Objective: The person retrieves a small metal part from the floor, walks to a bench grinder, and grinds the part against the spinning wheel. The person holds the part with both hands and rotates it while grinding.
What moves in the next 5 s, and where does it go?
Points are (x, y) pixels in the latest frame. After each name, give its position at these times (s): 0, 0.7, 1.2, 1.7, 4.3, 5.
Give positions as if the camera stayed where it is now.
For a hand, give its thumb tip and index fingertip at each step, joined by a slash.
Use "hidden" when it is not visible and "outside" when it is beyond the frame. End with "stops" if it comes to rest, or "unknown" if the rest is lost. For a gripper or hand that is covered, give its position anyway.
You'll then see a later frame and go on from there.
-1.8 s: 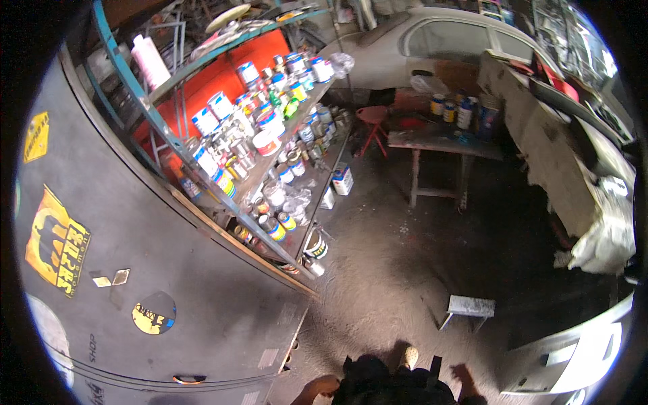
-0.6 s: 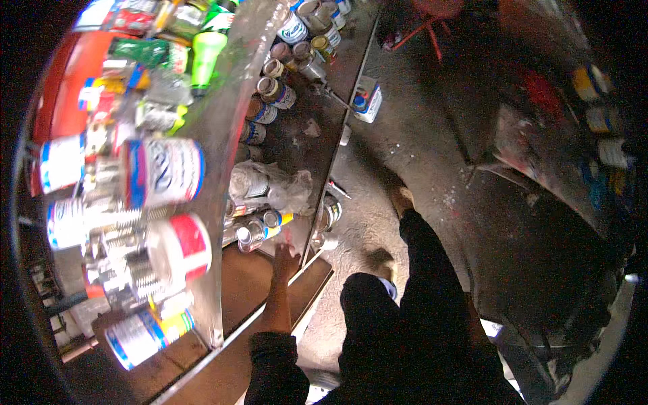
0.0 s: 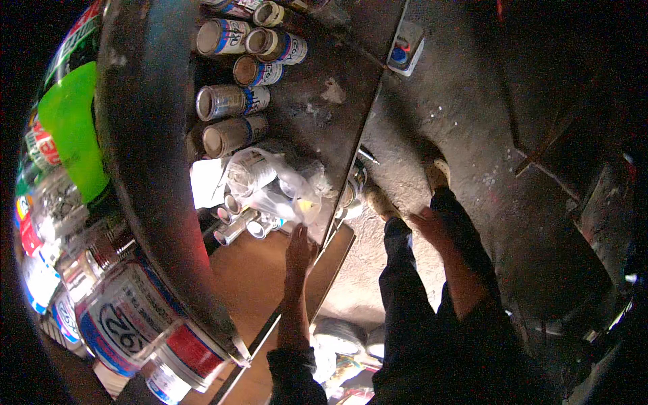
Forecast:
white and blue paint can: (67, 318) (67, 318) (67, 318) (67, 318) (106, 380) (367, 361)
left hand: (313, 244)/(303, 226) (315, 245)/(301, 220) (366, 289)/(359, 280) (384, 259)/(383, 257) (334, 327)/(332, 307) (353, 338)/(345, 330)
right hand: (408, 223)/(415, 226) (321, 175)/(328, 173) (389, 209)/(394, 209) (466, 190)/(472, 188) unknown

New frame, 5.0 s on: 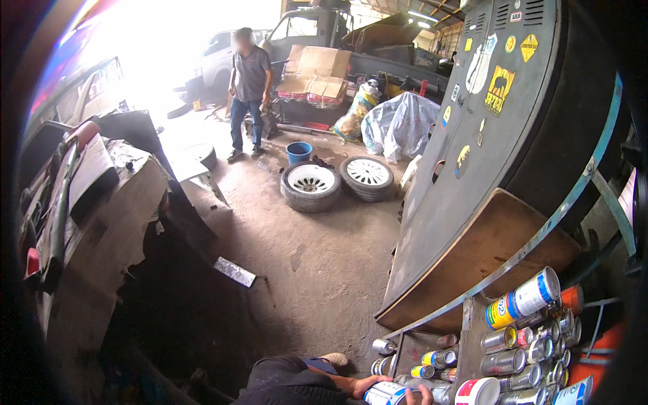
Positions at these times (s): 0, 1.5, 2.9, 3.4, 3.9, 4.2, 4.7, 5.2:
white and blue paint can: (386, 395) (381, 399) (387, 401) outside outside outside outside (395, 390)
left hand: (392, 381)/(398, 395) (394, 387)/(395, 400) (401, 402)/outside outside outside (394, 402)/outside (375, 400)/(375, 404) (385, 403)/outside
right hand: outside/(411, 390) outside/(385, 404) outside (370, 375)/(382, 375) (378, 376)/(388, 375) (377, 379)/(386, 377) (357, 388)/(374, 378) outside/(395, 393)

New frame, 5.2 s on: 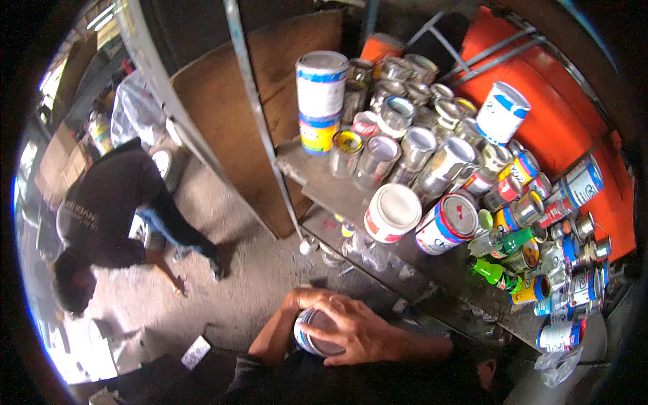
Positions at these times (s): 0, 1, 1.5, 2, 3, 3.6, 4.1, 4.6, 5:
white and blue paint can: (330, 292) (328, 335) (317, 341) (300, 348) (287, 315) (276, 326) (224, 341) (141, 363) (130, 372)
round metal paint can lid: hidden (359, 313) (353, 300) (370, 291) (381, 288) (376, 290) (312, 293) (175, 320) (148, 326)
left hand: (332, 315)/(345, 310) (342, 306)/(346, 314) (315, 310)/(329, 316) (273, 378)/(299, 314) (296, 335)/(264, 289) (289, 346)/(252, 305) (240, 360)/(194, 329) (156, 364)/(134, 367) (138, 368)/(129, 387)
right hand: (327, 361)/(301, 328) (400, 341)/(374, 277) (403, 290)/(348, 261) (410, 276)/(363, 257) (413, 274)/(374, 258) (406, 275)/(366, 262) (336, 273)/(297, 268) (171, 297)/(162, 304) (135, 305)/(140, 318)

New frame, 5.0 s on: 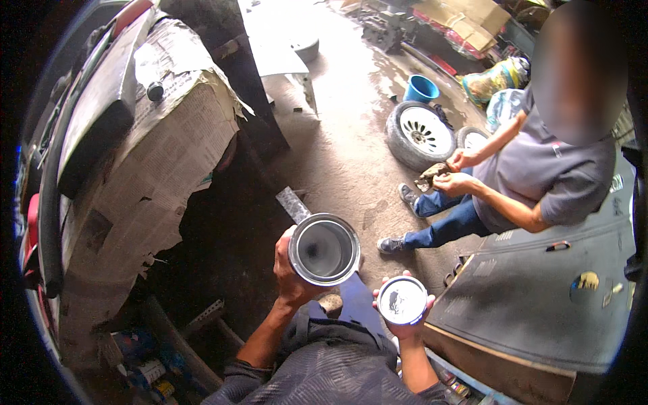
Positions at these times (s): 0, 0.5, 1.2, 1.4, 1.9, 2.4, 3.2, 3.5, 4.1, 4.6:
white and blue paint can: (324, 250) (319, 174) (333, 34) (336, 27) outside outside outside outside outside outside
round metal paint can lid: (402, 301) (409, 186) (377, 53) (382, 43) (391, 6) outside outside outside outside outside
left hand: (335, 270)/(288, 232) (339, 197)/(294, 174) (343, 42)/(315, 29) (338, 30)/(319, 22) outside outside outside outside outside outside
right hand: (436, 296)/(406, 271) (437, 171)/(399, 166) (394, 48)/(373, 45) (398, 40)/(381, 37) (401, 3)/(389, 3) outside outside outside outside outside

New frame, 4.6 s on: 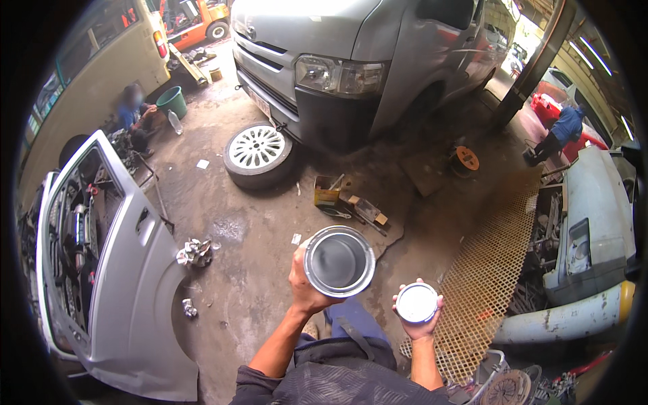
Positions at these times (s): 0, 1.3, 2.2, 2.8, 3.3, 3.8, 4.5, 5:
white and blue paint can: (338, 261) (362, 107) (387, 81) (390, 74) (392, 75) (389, 73) (378, 90) (340, 87)
round metal paint can lid: (417, 303) (409, 63) (403, 51) (407, 48) (407, 47) (406, 48) (404, 64) (416, 82)
left hand: (349, 287)/(310, 243) (372, 112)/(355, 102) (394, 84)/(379, 81) (407, 77)/(390, 72) (408, 79)/(391, 75) (405, 76)/(392, 72) (391, 96)/(377, 89) (354, 93)/(329, 85)
right hand: (444, 295)/(420, 280) (425, 56)/(409, 55) (413, 42)/(403, 41) (417, 39)/(408, 36) (417, 38)/(408, 36) (417, 38)/(408, 37) (418, 55)/(406, 54) (428, 75)/(417, 72)

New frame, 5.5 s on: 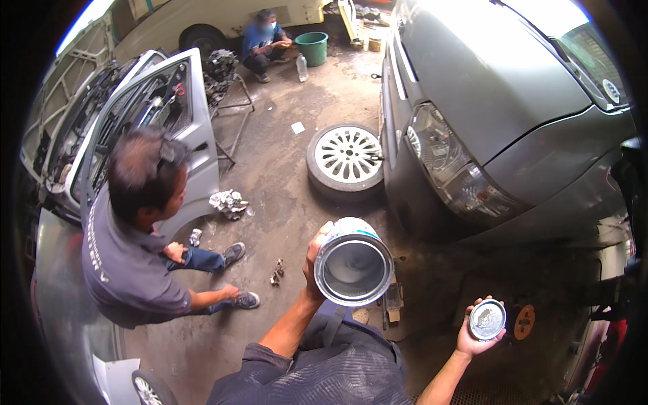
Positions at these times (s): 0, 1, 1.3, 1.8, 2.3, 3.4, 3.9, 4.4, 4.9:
white and blue paint can: (352, 263) (314, 234) (320, 207) (272, 145) (259, 87) (275, 62) (288, 59) (287, 51) (288, 49)
round metal paint can lid: (487, 319) (438, 234) (413, 194) (358, 113) (319, 70) (345, 27) (352, 23) (346, 13) (341, 11)
left hand: (355, 259)/(339, 235) (315, 241)/(288, 214) (325, 226)/(293, 194) (279, 155)/(252, 140) (261, 92)/(242, 82) (280, 61)/(266, 62) (292, 60)/(279, 60) (293, 51)/(280, 52) (294, 49)/(280, 51)
right hand: (506, 329)/(504, 300) (462, 233)/(444, 208) (434, 187)/(415, 172) (374, 100)/(356, 99) (331, 59)/(315, 63) (354, 25)/(348, 25) (360, 19)/(356, 21) (351, 7)/(348, 11) (345, 5)/(342, 11)

